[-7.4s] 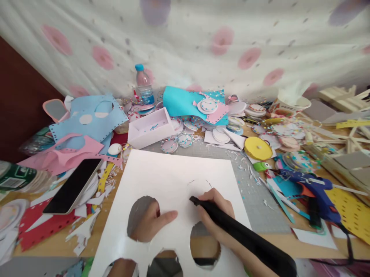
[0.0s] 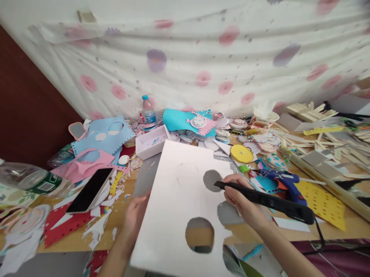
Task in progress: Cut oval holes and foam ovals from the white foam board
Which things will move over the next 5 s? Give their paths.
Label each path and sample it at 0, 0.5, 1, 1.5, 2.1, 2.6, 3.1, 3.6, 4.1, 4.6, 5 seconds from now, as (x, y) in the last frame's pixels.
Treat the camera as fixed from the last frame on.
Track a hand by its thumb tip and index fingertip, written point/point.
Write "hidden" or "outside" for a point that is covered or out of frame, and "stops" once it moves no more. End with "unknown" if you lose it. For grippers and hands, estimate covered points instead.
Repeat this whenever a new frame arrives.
white foam board with oval holes: (188, 204) (193, 213) (192, 198) (191, 198) (191, 200) stops
black utility knife: (263, 200) (220, 197) (219, 211) (210, 216) (212, 220) (218, 212) (217, 205) (216, 199) (213, 208) (208, 214) (211, 206)
left hand: (150, 190)/(158, 194) (173, 194)/(172, 190) (172, 191)/(173, 186) stops
right hand: (227, 185)/(225, 183) (194, 194)/(192, 186) (194, 204)/(188, 195) (192, 204)/(184, 198) (191, 205)/(185, 199) (193, 207)/(187, 200) unknown

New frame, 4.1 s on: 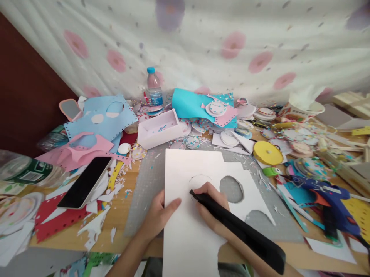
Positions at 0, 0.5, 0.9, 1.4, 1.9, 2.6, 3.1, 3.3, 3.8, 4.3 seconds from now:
white foam board with oval holes: (203, 209) (203, 210) (203, 212) (203, 212) (210, 218) (215, 236) (202, 217) (202, 219) (207, 225) (212, 221)
black utility knife: (237, 227) (228, 232) (232, 223) (244, 208) (281, 201) (277, 215) (273, 225) (278, 228) (256, 225) (268, 245)
left hand: (182, 198)/(183, 189) (181, 198)/(181, 188) (181, 198)/(182, 188) (181, 198)/(182, 190) (186, 217)/(184, 203) (195, 237)/(189, 208) (169, 210)/(174, 190) (175, 208)/(178, 186) (188, 196)/(189, 186) (190, 199)/(189, 185)
right hand: (201, 203)/(198, 198) (197, 205)/(194, 199) (201, 209)/(197, 205) (210, 208)/(204, 203) (235, 197)/(231, 188) (232, 209)/(228, 200) (226, 199)/(226, 193) (229, 197)/(228, 184) (217, 208)/(217, 204) (225, 218)/(225, 215)

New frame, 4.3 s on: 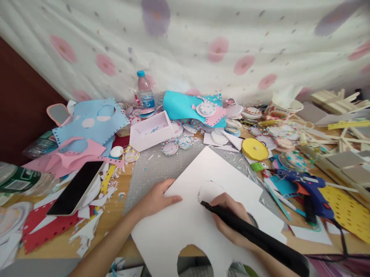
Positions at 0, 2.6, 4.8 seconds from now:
black utility knife: (253, 235) (238, 240) (235, 201)
left hand: (182, 197)/(182, 185) (197, 236)/(191, 191) unknown
right hand: (215, 213)/(214, 210) (212, 214)/(207, 208) (205, 188)/(204, 185)

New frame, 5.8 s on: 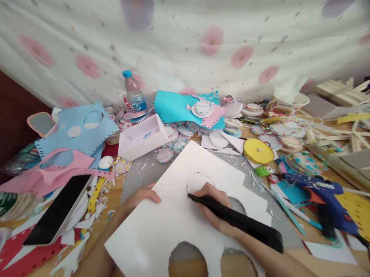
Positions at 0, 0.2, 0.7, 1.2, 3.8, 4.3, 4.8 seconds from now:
white foam board with oval holes: (191, 215) (191, 215) (191, 216) (191, 217) (191, 250) (213, 217) (209, 183)
black utility knife: (236, 219) (236, 222) (236, 221) (237, 218) (296, 249) (238, 216) (247, 219)
left hand: (159, 200)/(168, 189) (159, 201)/(168, 189) (159, 201)/(168, 190) (159, 202)/(170, 188) (115, 251)/(133, 238) (162, 225)/(166, 217) (167, 201)/(168, 191)
right hand: (202, 207)/(200, 203) (202, 208)/(199, 203) (202, 210)/(199, 206) (205, 212)/(202, 208) (248, 235)/(241, 226) (197, 208)/(196, 199) (206, 197)/(211, 192)

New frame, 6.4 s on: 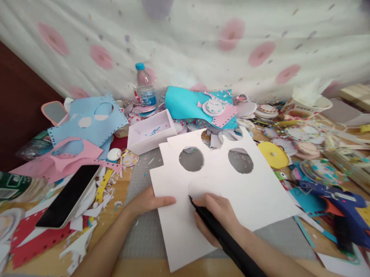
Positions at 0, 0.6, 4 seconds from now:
white foam board with oval holes: (217, 191) (217, 191) (205, 223)
black utility knife: (224, 239) (240, 235) outside
left hand: (175, 200)/(178, 185) (176, 200)/(178, 186) (152, 226)/(149, 217)
right hand: (200, 211)/(197, 210) (203, 213)/(201, 208) (261, 233)/(260, 220)

